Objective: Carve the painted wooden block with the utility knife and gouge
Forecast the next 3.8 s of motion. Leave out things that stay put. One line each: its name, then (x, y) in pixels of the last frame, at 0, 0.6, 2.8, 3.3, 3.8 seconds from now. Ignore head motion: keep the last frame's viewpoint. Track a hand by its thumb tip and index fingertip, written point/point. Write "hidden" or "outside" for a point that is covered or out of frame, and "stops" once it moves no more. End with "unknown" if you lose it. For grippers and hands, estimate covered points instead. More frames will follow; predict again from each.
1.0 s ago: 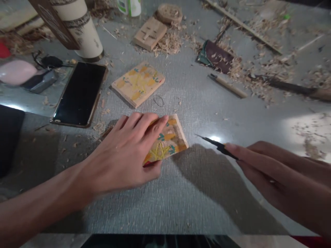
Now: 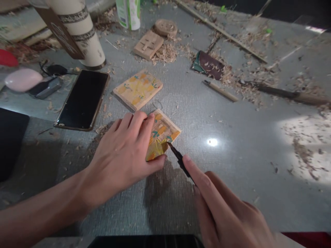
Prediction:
yellow and black utility knife: (191, 176) (193, 174) hidden hidden (204, 161)
left hand: (159, 150)/(152, 120) (159, 149)/(155, 118) (155, 152)/(160, 119) (154, 152)/(162, 120) (151, 151)/(162, 120)
right hand: (202, 204)/(186, 160) (212, 215)/(188, 164) unknown

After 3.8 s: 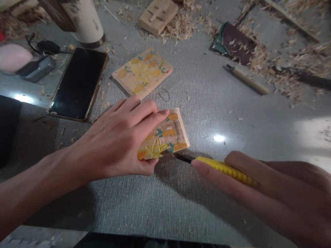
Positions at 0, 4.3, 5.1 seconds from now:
yellow and black utility knife: (216, 167) (220, 189) (200, 184)
left hand: (153, 149)/(168, 114) (153, 149)/(165, 115) (153, 152)/(165, 121)
right hand: (244, 193)/(197, 174) (250, 201)/(212, 179) (214, 199)/(192, 172)

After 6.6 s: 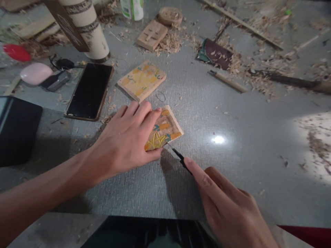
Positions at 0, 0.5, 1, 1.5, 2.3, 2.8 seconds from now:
painted wooden block: (160, 130) (155, 123) (161, 126) (155, 122) (155, 132) (160, 135)
yellow and black utility knife: (191, 169) (203, 178) (221, 126) (210, 105) (210, 110) (214, 146)
left hand: (159, 144)/(160, 114) (153, 132)/(150, 105) (160, 139)/(164, 109) (156, 139)/(155, 111) (151, 153)/(162, 118) (155, 156)/(168, 120)
right hand: (207, 188)/(187, 160) (213, 189)/(198, 165) (212, 137)/(213, 113) (204, 116)/(207, 90) (207, 119)/(203, 95) (216, 153)/(201, 127)

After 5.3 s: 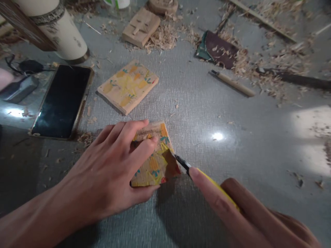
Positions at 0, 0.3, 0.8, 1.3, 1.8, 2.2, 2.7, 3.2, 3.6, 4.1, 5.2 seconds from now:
painted wooden block: (153, 154) (153, 155) (149, 155) (147, 160) (146, 161) (147, 161) (148, 160) (148, 160) (147, 159) (144, 156) (144, 158)
yellow and black utility knife: hidden hidden (240, 193) (211, 175) (208, 174) (209, 173) (206, 175) (205, 179) (206, 176) (217, 178) (198, 172)
left hand: (150, 177)/(157, 145) (148, 177)/(156, 148) (145, 178)/(153, 150) (149, 190)/(168, 143) (154, 192)/(170, 138) (153, 193)/(168, 138) (150, 188)/(167, 137) (147, 184)/(165, 138) (148, 190)/(168, 138) (148, 187)/(165, 135) (146, 184)/(163, 134)

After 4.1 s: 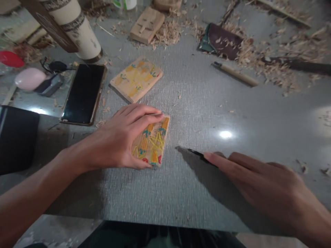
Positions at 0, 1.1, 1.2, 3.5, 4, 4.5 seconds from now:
yellow and black utility knife: (216, 161) (199, 156) (206, 157) hidden hidden hidden
left hand: (153, 166)/(168, 121) (152, 164)/(167, 120) (151, 162)/(165, 118) (155, 168)/(164, 138) (156, 158)/(161, 127) (156, 155)/(157, 137)
right hand: (239, 168)/(205, 153) (226, 168)/(193, 152) (233, 169)/(198, 152) unknown

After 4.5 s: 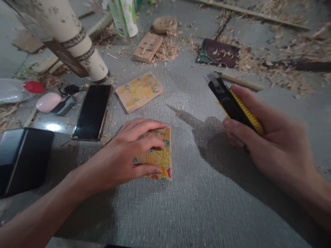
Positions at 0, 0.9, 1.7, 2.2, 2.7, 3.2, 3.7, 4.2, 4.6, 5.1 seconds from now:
yellow and black utility knife: hidden (200, 146) (204, 147) (215, 136) (214, 143) (210, 149) (215, 147) (210, 137) (216, 134) (209, 151)
left hand: (162, 169)/(163, 149) (165, 171)/(160, 123) (168, 175)/(163, 120) (162, 166)/(162, 113) (160, 163)/(161, 112) (157, 159)/(172, 129) (145, 146)/(151, 154) (152, 154)/(161, 138) (158, 182)/(167, 131) (160, 164)/(159, 124)

